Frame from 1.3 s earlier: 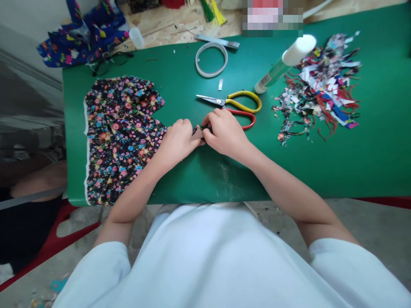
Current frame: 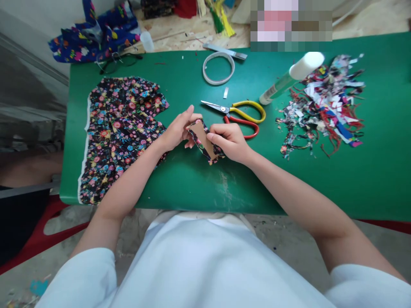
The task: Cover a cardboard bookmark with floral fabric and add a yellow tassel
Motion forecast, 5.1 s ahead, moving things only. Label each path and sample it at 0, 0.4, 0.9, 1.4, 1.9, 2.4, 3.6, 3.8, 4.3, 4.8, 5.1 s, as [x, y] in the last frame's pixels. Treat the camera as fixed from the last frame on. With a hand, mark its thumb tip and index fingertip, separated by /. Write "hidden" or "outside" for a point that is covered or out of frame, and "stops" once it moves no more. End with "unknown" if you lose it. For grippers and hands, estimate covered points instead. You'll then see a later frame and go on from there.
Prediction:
floral fabric-covered cardboard bookmark: [205, 141] [207, 146] [211, 145] [210, 145] [209, 149] [209, 147] [191, 129] [187, 131] [183, 136] stops
scissors with red and yellow handles: [232, 112] [232, 112] [232, 112] [232, 112] [232, 112] [232, 112] [231, 112] [233, 109] [231, 118] stops
left hand: [204, 108]/[197, 129] [210, 120]/[196, 134] [208, 116]/[200, 134] [210, 121]/[199, 138] [212, 128]/[196, 143] [210, 123]/[194, 136] [191, 103]/[193, 109] [195, 107]/[196, 113] [195, 114]/[203, 118] [199, 117]/[204, 119] [197, 119]/[203, 119]
right hand: [204, 134]/[215, 144] [206, 137]/[220, 146] [209, 137]/[226, 144] [208, 138]/[226, 145] [205, 142]/[225, 147] [206, 141]/[227, 146] [240, 124]/[240, 112] [233, 121]/[235, 112] [222, 129]/[232, 111] [223, 127]/[231, 114] [225, 125]/[231, 115]

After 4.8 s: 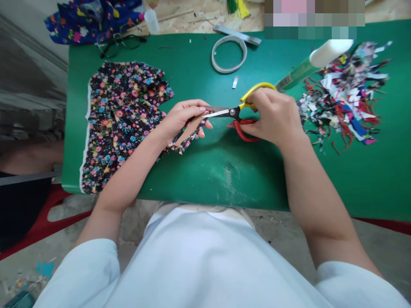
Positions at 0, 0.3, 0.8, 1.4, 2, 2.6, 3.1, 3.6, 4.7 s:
floral fabric-covered cardboard bookmark: [189, 131] [190, 131] [190, 132] [189, 132] [198, 133] [202, 142] [213, 129] [211, 130] [228, 115]
scissors with red and yellow handles: [238, 112] [238, 112] [237, 114] [236, 115] [234, 104] [233, 108] stops
left hand: [206, 108]/[211, 110] [204, 109]/[210, 110] [202, 108]/[208, 110] [202, 109]/[208, 111] [211, 108]/[211, 110] [223, 118]/[215, 125] [222, 117]/[215, 127] [224, 118]/[214, 127] [213, 101]/[206, 121]
right hand: [230, 119]/[240, 106] [233, 117]/[239, 107] [238, 116]/[239, 107] [239, 116]/[241, 111] [237, 114]/[241, 103] [216, 127]/[225, 137] [225, 114]/[236, 126] [220, 115]/[233, 127] [258, 93]/[257, 112]

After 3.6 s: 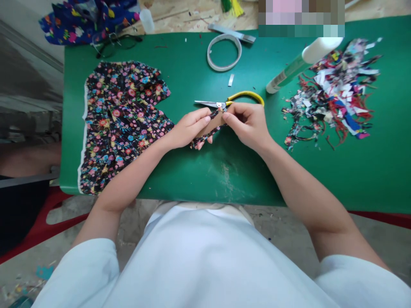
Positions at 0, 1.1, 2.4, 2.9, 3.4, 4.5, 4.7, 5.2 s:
floral fabric-covered cardboard bookmark: [208, 127] [231, 111] [224, 121] [227, 132] [219, 127] [222, 147] [224, 140] [224, 129]
scissors with red and yellow handles: [227, 105] [227, 105] [227, 105] [227, 105] [227, 105] outside [359, 58] [314, 84]
left hand: [220, 115]/[211, 124] [209, 98]/[202, 119] [223, 120]/[197, 135] [223, 134]/[204, 140] [215, 107]/[218, 112] [214, 125]/[215, 122] [211, 121]/[219, 104] [206, 119]/[212, 107]
right hand: [216, 112]/[229, 124] [252, 89]/[252, 109] [217, 120]/[233, 131] [217, 116]/[231, 128] [227, 106]/[227, 119] [302, 69]/[297, 70] [316, 79]/[313, 85] [307, 93]/[317, 87]

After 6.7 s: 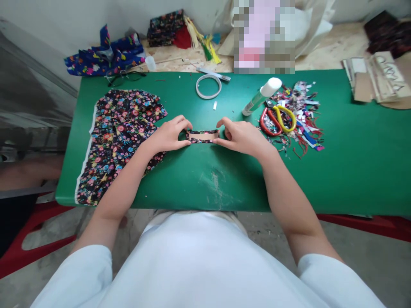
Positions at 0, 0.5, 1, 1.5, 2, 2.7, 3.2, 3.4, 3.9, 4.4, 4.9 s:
roll of white double-sided tape: [208, 86] [208, 86] [206, 86] [194, 120] [197, 129] [195, 131] [203, 135] [205, 136] [202, 136] stops
left hand: [189, 142]/[191, 131] [190, 141]/[190, 132] [184, 127]/[189, 130] [193, 130]/[198, 104] [196, 122]/[198, 112] [194, 123]/[195, 123] [202, 130]/[200, 136] [205, 132]/[201, 143] [198, 138]/[205, 140] [202, 130]/[204, 132] [206, 133]/[203, 131]
right hand: [213, 140]/[217, 129] [216, 125]/[215, 120] [202, 92]/[202, 95] [199, 130]/[201, 126] [199, 148]/[195, 126] [198, 145]/[193, 125] [205, 130]/[202, 129] [205, 130]/[203, 132] [210, 127]/[207, 129] [218, 117]/[213, 121] [203, 132]/[206, 132]

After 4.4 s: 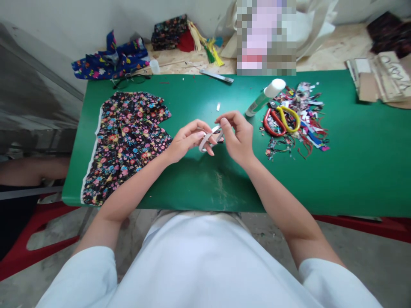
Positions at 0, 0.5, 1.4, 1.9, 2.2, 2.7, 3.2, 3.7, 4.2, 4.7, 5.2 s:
scissors with red and yellow handles: [280, 111] [280, 111] [280, 111] [280, 111] [281, 110] [292, 98] [331, 82] [224, 124] stops
roll of white double-sided tape: [209, 139] [207, 139] [210, 134] [208, 130] [209, 128] [207, 126] [200, 117] [192, 112] [193, 113] [194, 114] [194, 116]
left hand: [207, 130]/[209, 133] [211, 134]/[208, 131] [211, 142]/[221, 122] [209, 135]/[215, 122] [208, 134]/[213, 121] [207, 132]/[211, 119] [199, 124]/[203, 108] [191, 120]/[195, 103] [190, 121]/[194, 102] [190, 122]/[196, 106] [190, 121]/[197, 109]
right hand: [223, 117]/[217, 122] [207, 133]/[210, 132] [215, 125]/[217, 126] [249, 109]/[246, 110] [286, 117]/[293, 109] [278, 114]/[296, 104] [290, 89]/[278, 88] [219, 134]/[226, 125] [222, 133]/[222, 124] [223, 132]/[225, 126] [224, 131]/[228, 125]

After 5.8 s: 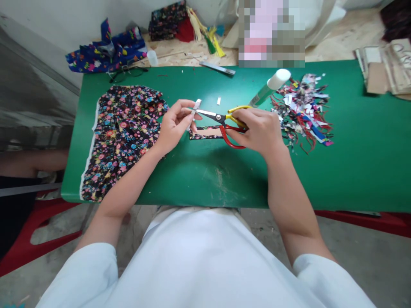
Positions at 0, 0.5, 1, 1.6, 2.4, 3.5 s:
scissors with red and yellow handles: [223, 118] [232, 111] [232, 118] stops
roll of white double-sided tape: [192, 114] [174, 105] [167, 111] stops
short cut piece of white tape: [198, 104] [188, 103] [195, 114] [210, 129] [223, 127] [226, 121]
left hand: [195, 112]/[200, 104] [184, 109]/[188, 103] [193, 114]/[196, 117] [206, 133]/[212, 132] [204, 135]/[212, 130] [201, 138]/[198, 129]
right hand: [225, 128]/[227, 122] [230, 121]/[238, 116] [229, 124]/[247, 124] [212, 133]/[212, 135] [225, 127]/[224, 130] [228, 122]/[226, 125]

